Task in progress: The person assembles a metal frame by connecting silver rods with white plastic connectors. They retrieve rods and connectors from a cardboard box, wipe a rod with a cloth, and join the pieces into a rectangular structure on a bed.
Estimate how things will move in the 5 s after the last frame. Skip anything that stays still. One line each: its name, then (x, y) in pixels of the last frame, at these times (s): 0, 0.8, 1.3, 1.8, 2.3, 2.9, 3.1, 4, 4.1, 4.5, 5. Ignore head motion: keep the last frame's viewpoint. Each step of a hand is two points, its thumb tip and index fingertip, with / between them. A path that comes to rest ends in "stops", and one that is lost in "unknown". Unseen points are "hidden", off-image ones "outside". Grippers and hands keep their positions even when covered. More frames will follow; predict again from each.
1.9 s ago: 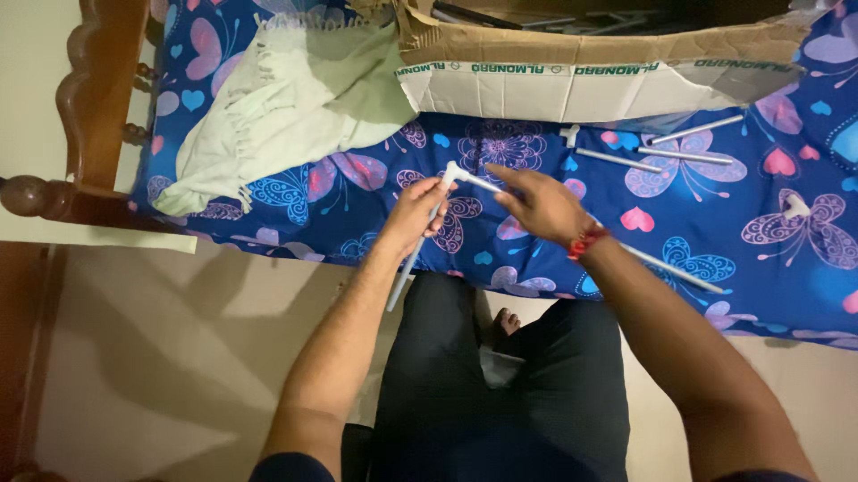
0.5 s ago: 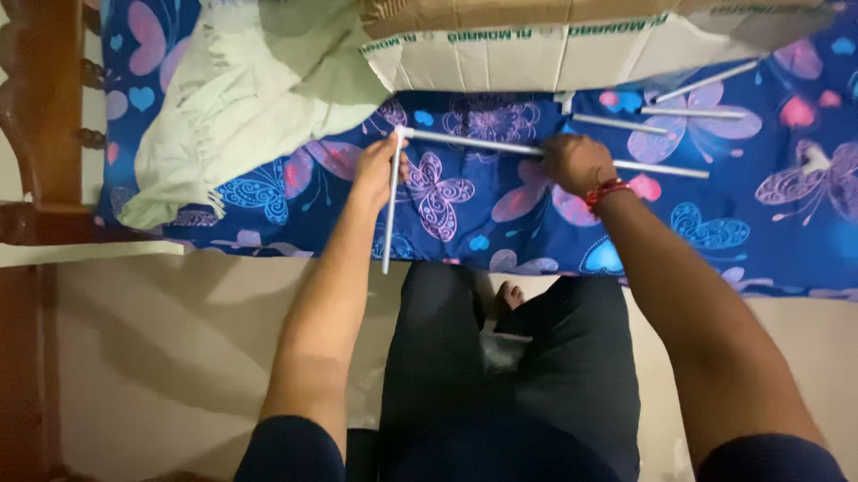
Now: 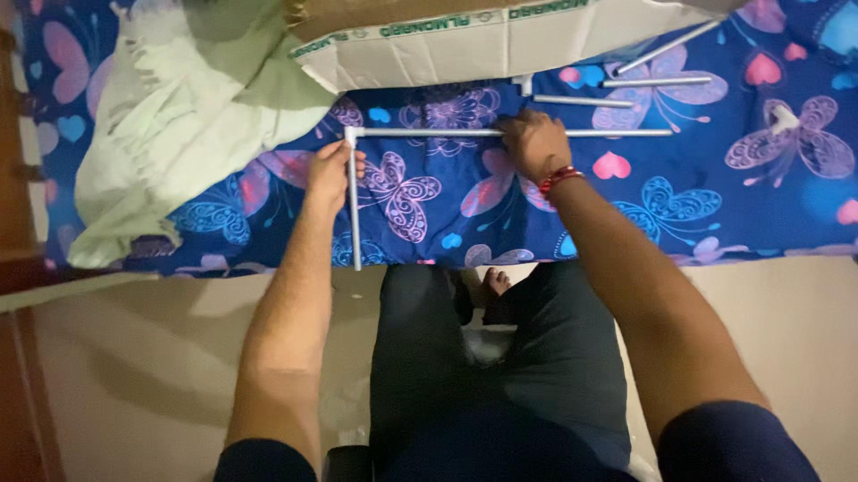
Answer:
white plastic connector: (524, 84) (524, 84) (524, 84) (524, 84) (524, 84) (524, 84) (524, 84) (524, 84) (524, 84) (524, 84) (466, 158)
long silver rod with rusty ends: hidden hidden hidden hidden hidden outside outside (558, 210) (563, 208) (542, 211) (542, 211)
left hand: (345, 142)/(355, 144) (444, 100)/(445, 73) (497, 78)/(499, 47) (500, 89)/(507, 55) (500, 91)/(506, 54) (489, 69)/outside (462, 73)/(448, 13) (418, 224)/(419, 214) (402, 229)/(403, 219) (346, 241)/(338, 232) (353, 253)/(353, 242)
right hand: (503, 140)/(498, 126) (593, 125)/(588, 118) (604, 6)/outside outside outside outside (733, 34)/(751, 44) (602, 200)/(602, 194) (601, 203)/(603, 193) (551, 143)/(552, 128) (521, 95)/(527, 89)

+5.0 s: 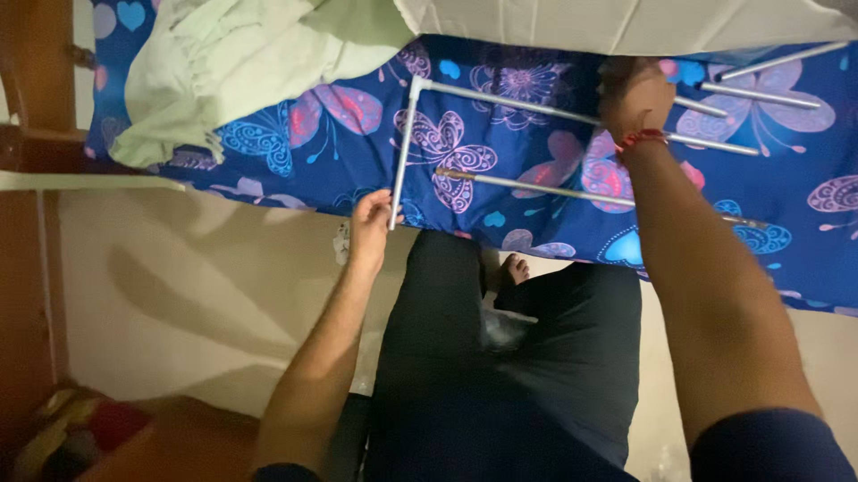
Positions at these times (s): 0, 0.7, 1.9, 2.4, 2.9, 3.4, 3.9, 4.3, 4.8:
long silver rod: (587, 119) (587, 119) (601, 109) (602, 121) (617, 135) (609, 150) (604, 161) (598, 182) (599, 200)
short silver rod: (404, 159) (409, 140) (416, 148) (408, 162) (417, 109) (402, 99) (411, 100) (415, 113) (420, 131)
white plastic connector: (418, 84) (424, 74) (426, 73) (424, 75) (419, 100) (425, 168) (416, 177) (416, 193) (422, 215)
white plastic connector: (546, 136) (425, 221) (531, 125) (546, 104) (604, 131) (589, 164) (555, 173) (553, 191) (550, 212)
left hand: (387, 205)/(389, 194) (423, 230)/(421, 205) (423, 129)/(412, 113) (427, 102)/(426, 100) (422, 123)/(421, 104) (422, 155)/(430, 141) (414, 157)/(425, 148) (416, 174)/(412, 154) (425, 185)/(425, 168)
right hand: (603, 72)/(611, 66) (446, 193)/(444, 197) (533, 119)/(543, 114) (548, 106)/(555, 106) (583, 137)/(598, 129) (579, 159)/(582, 153) (554, 168)/(558, 167) (545, 187)/(548, 182) (547, 211)/(553, 203)

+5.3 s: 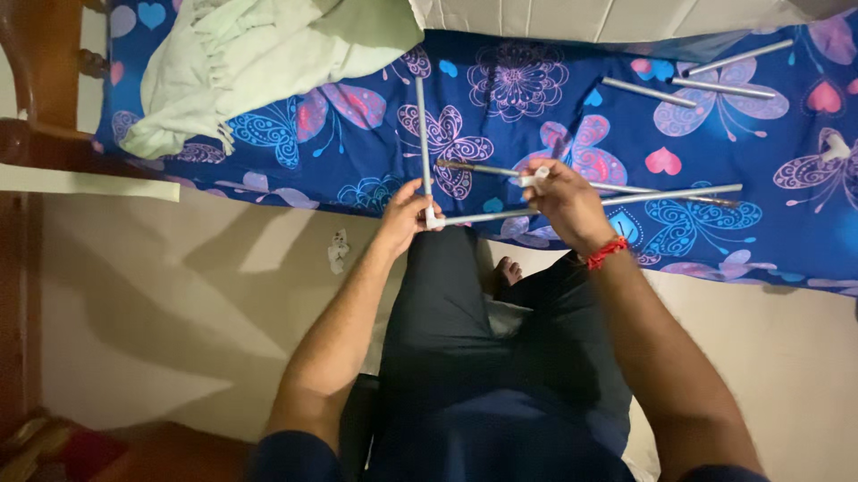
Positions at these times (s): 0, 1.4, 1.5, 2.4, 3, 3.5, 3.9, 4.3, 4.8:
long silver rod: (593, 204) (594, 203) (597, 201) (640, 210) (665, 202) (708, 174) (706, 196) (680, 206) (691, 211)
short silver rod: (424, 142) (426, 153) (427, 152) (466, 193) (450, 190) (437, 216) (440, 215) (438, 230) (427, 243)
white plastic connector: (433, 221) (441, 215) (445, 209) (477, 159) (494, 141) (478, 149) (472, 153) (473, 142) (471, 144)
white plastic connector: (535, 177) (494, 198) (500, 193) (542, 147) (567, 130) (558, 129) (536, 154) (535, 160) (526, 164)
left hand: (427, 197)/(431, 184) (434, 187)/(438, 188) (436, 183)/(442, 187) (471, 185)/(476, 175) (463, 176)/(473, 171) (486, 156)/(489, 145) (475, 161)/(481, 136) (460, 169)/(470, 148) (464, 168)/(476, 161)
right hand: (538, 183)/(533, 170) (498, 205)/(492, 191) (501, 200)/(496, 186) (539, 153)/(539, 160) (561, 134)/(558, 142) (547, 133)/(560, 127) (527, 159)/(536, 146) (524, 165)/(530, 146) (521, 164)/(523, 158)

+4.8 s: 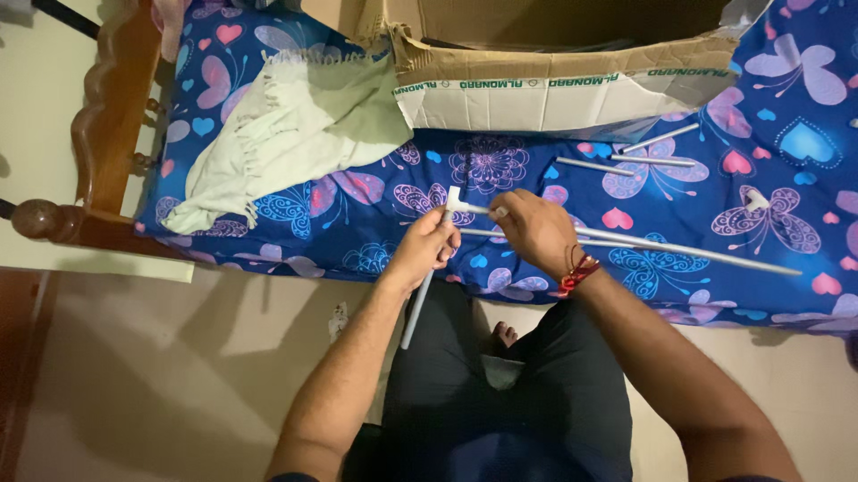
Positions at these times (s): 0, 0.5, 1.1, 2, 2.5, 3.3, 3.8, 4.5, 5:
long silver rod: (630, 240) (628, 240) (618, 241) (609, 235) (609, 236) (616, 233) (616, 232) (562, 238) (549, 228)
short silver rod: (424, 285) (424, 292) (428, 296) (426, 289) (426, 295) (421, 270) (422, 281) (437, 243) (440, 238)
white plastic connector: (454, 201) (448, 204) (446, 211) (443, 209) (444, 210) (429, 191) (432, 198) (454, 211) (452, 215)
white plastic connector: (499, 213) (492, 217) (491, 221) (490, 218) (486, 219) (492, 204) (485, 206) (481, 187) (476, 188)
left hand: (451, 221)/(461, 216) (446, 221)/(455, 218) (446, 223)/(456, 215) (437, 209)/(453, 208) (436, 208)/(449, 197) (424, 200)/(435, 190) (431, 204)/(439, 198) (455, 220)/(462, 202) (461, 221)/(458, 202)
right hand: (495, 213)/(496, 209) (489, 218)/(490, 214) (488, 223)/(488, 217) (481, 224)/(485, 214) (476, 227)/(484, 215) (482, 212)/(491, 206) (474, 214)/(484, 206) (460, 208)/(473, 198) (457, 210)/(469, 201)

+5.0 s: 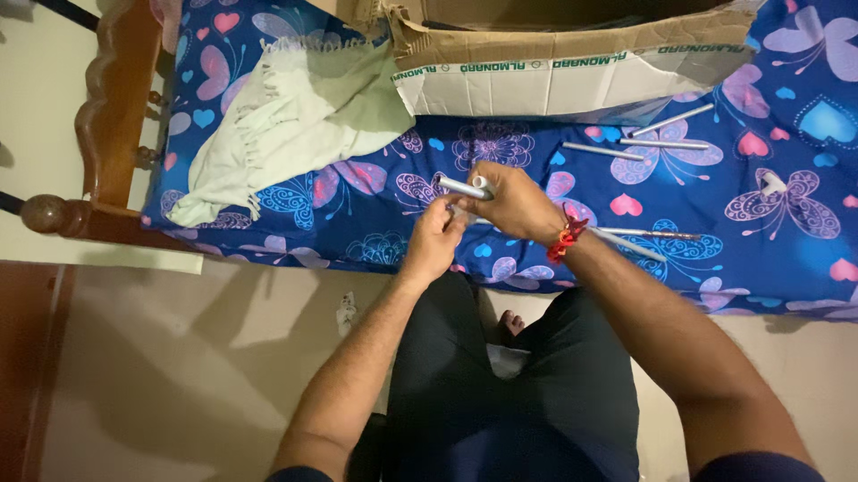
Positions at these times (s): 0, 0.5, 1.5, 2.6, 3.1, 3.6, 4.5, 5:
long silver rod: (555, 222) (559, 211) (490, 181) (488, 184) (489, 186) (493, 181) (526, 147) (562, 179)
short silver rod: (444, 233) (434, 279) (445, 287) (434, 286) (432, 286) (436, 284) (440, 288) (447, 279)
white plastic connector: (456, 210) (459, 197) (469, 209) (470, 212) (471, 213) (472, 210) (496, 173) (476, 184)
white plastic connector: (480, 182) (491, 174) (494, 170) (492, 173) (492, 175) (496, 171) (530, 136) (493, 179)
left hand: (465, 216)/(463, 197) (462, 213)/(465, 206) (468, 223)/(482, 224) (467, 224)/(478, 232) (470, 225)/(479, 219) (467, 225)/(476, 222) (472, 232)/(486, 220) (470, 215)/(484, 212)
right hand: (461, 205)/(473, 196) (474, 196)/(483, 187) (481, 205)/(480, 194) (482, 208)/(482, 197) (483, 212)/(480, 200) (487, 209)/(485, 197) (505, 172)/(510, 159) (499, 188)/(486, 177)

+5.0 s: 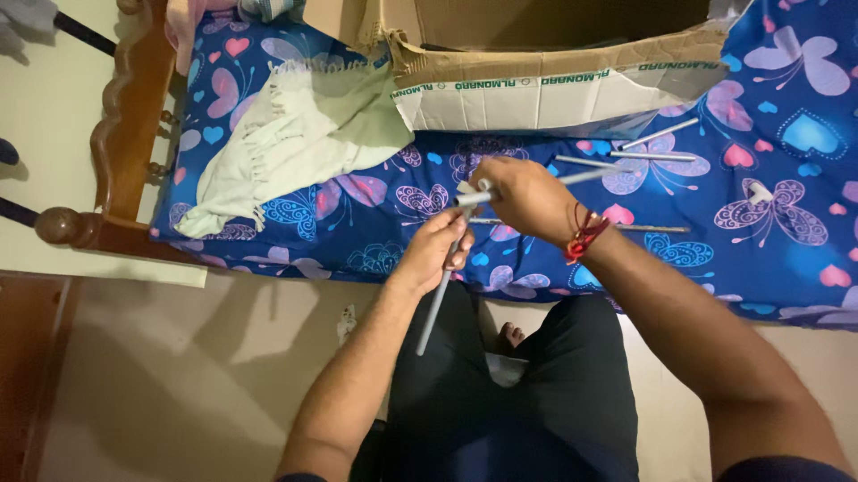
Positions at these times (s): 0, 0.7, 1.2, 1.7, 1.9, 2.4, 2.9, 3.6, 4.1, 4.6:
long silver rod: (550, 183) (574, 175) (496, 195) (492, 185) (488, 179) (493, 165) (490, 169) (560, 200) (558, 197) (552, 195)
white plastic connector: (468, 190) (467, 193) (474, 208) (473, 207) (471, 203) (467, 196) (473, 196) (468, 197) (471, 192) (466, 185)
white plastic connector: (484, 185) (480, 198) (489, 185) (483, 172) (481, 167) (483, 149) (482, 157) hidden hidden hidden
left hand: (464, 221)/(477, 218) (467, 223)/(477, 216) (464, 224)/(480, 217) (466, 214)/(475, 223) (463, 211)/(480, 220) (459, 209)/(478, 217) (467, 211)/(477, 220) (464, 212)/(476, 220) (474, 209)/(482, 214) (473, 205)/(477, 216)
right hand: (489, 193)/(477, 183) (485, 202)/(473, 191) (485, 201)/(478, 192) (474, 199)/(477, 188) (475, 198)/(474, 181) (477, 180)/(479, 163) (467, 192)/(480, 175) (470, 197)/(473, 182) (467, 188)/(477, 182) (468, 196)/(477, 176)

